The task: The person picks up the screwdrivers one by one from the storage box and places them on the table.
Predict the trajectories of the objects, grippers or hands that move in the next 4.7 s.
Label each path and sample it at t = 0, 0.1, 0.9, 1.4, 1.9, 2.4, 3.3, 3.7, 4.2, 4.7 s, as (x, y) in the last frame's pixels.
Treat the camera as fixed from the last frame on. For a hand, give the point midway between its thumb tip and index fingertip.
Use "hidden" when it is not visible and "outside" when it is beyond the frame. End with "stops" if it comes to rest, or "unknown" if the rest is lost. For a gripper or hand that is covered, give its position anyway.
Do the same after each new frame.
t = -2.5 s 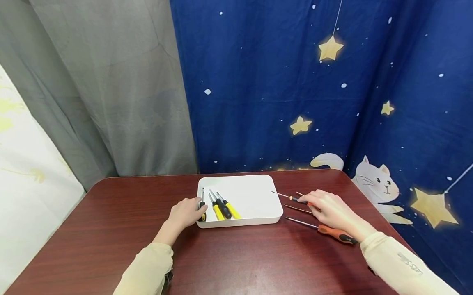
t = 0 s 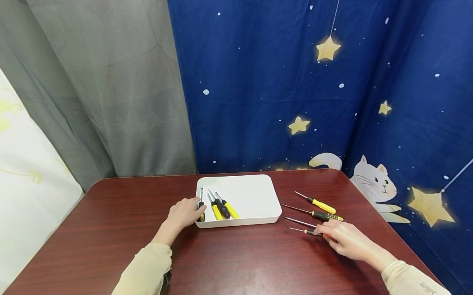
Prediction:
right hand: (317, 238) (316, 238) (317, 243) (317, 242) (317, 242) (317, 243) (316, 242) (314, 238) (309, 228) (300, 217)

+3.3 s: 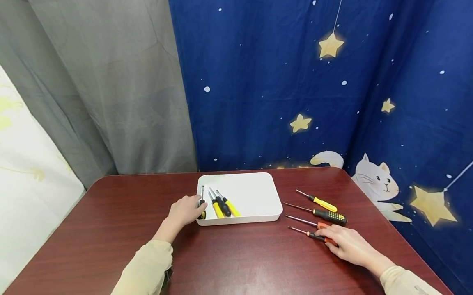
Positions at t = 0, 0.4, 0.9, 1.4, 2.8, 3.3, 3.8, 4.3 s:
right hand: (317, 241) (315, 237) (310, 226) (301, 215) (281, 202) (275, 200) (271, 198) (267, 196)

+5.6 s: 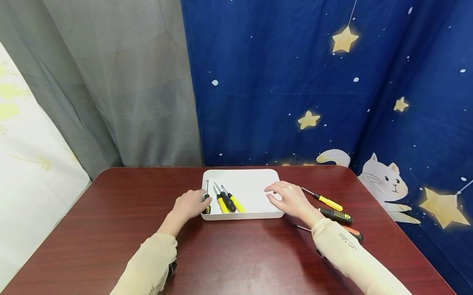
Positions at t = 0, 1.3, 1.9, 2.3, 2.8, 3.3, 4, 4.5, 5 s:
right hand: (262, 194) (244, 195) (240, 196) (237, 198) (233, 200) stops

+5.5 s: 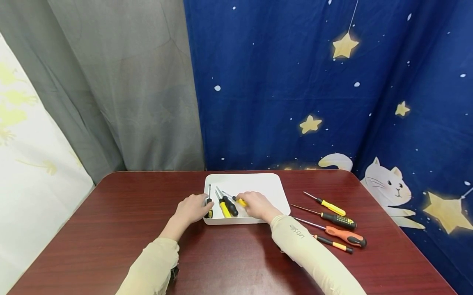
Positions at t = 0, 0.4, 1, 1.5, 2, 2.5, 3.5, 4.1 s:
yellow screwdriver with black collar: (240, 201) (246, 198) (256, 194) (261, 193) (265, 191) (272, 191) (287, 195) (295, 199)
right hand: (237, 203) (243, 200) (254, 196) (258, 195) (262, 193) (269, 193) (284, 198) (292, 202)

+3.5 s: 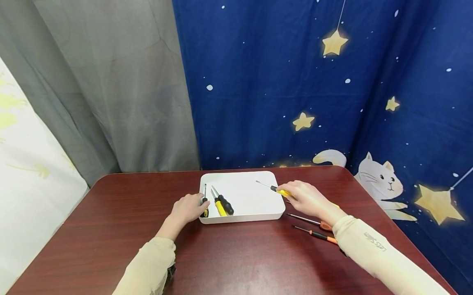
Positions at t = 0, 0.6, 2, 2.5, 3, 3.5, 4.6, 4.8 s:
yellow screwdriver with black collar: (281, 192) (289, 196) (301, 210) (303, 218) (303, 227) (304, 235) (301, 240) (301, 240)
right hand: (278, 195) (286, 199) (299, 213) (301, 221) (302, 230) (302, 239) (299, 243) (299, 243)

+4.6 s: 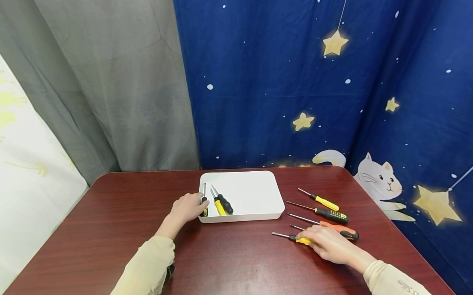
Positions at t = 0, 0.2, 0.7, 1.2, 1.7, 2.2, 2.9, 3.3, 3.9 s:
right hand: (298, 243) (298, 243) (298, 243) (298, 242) (296, 233) (291, 218) (281, 202) (275, 197) (265, 191)

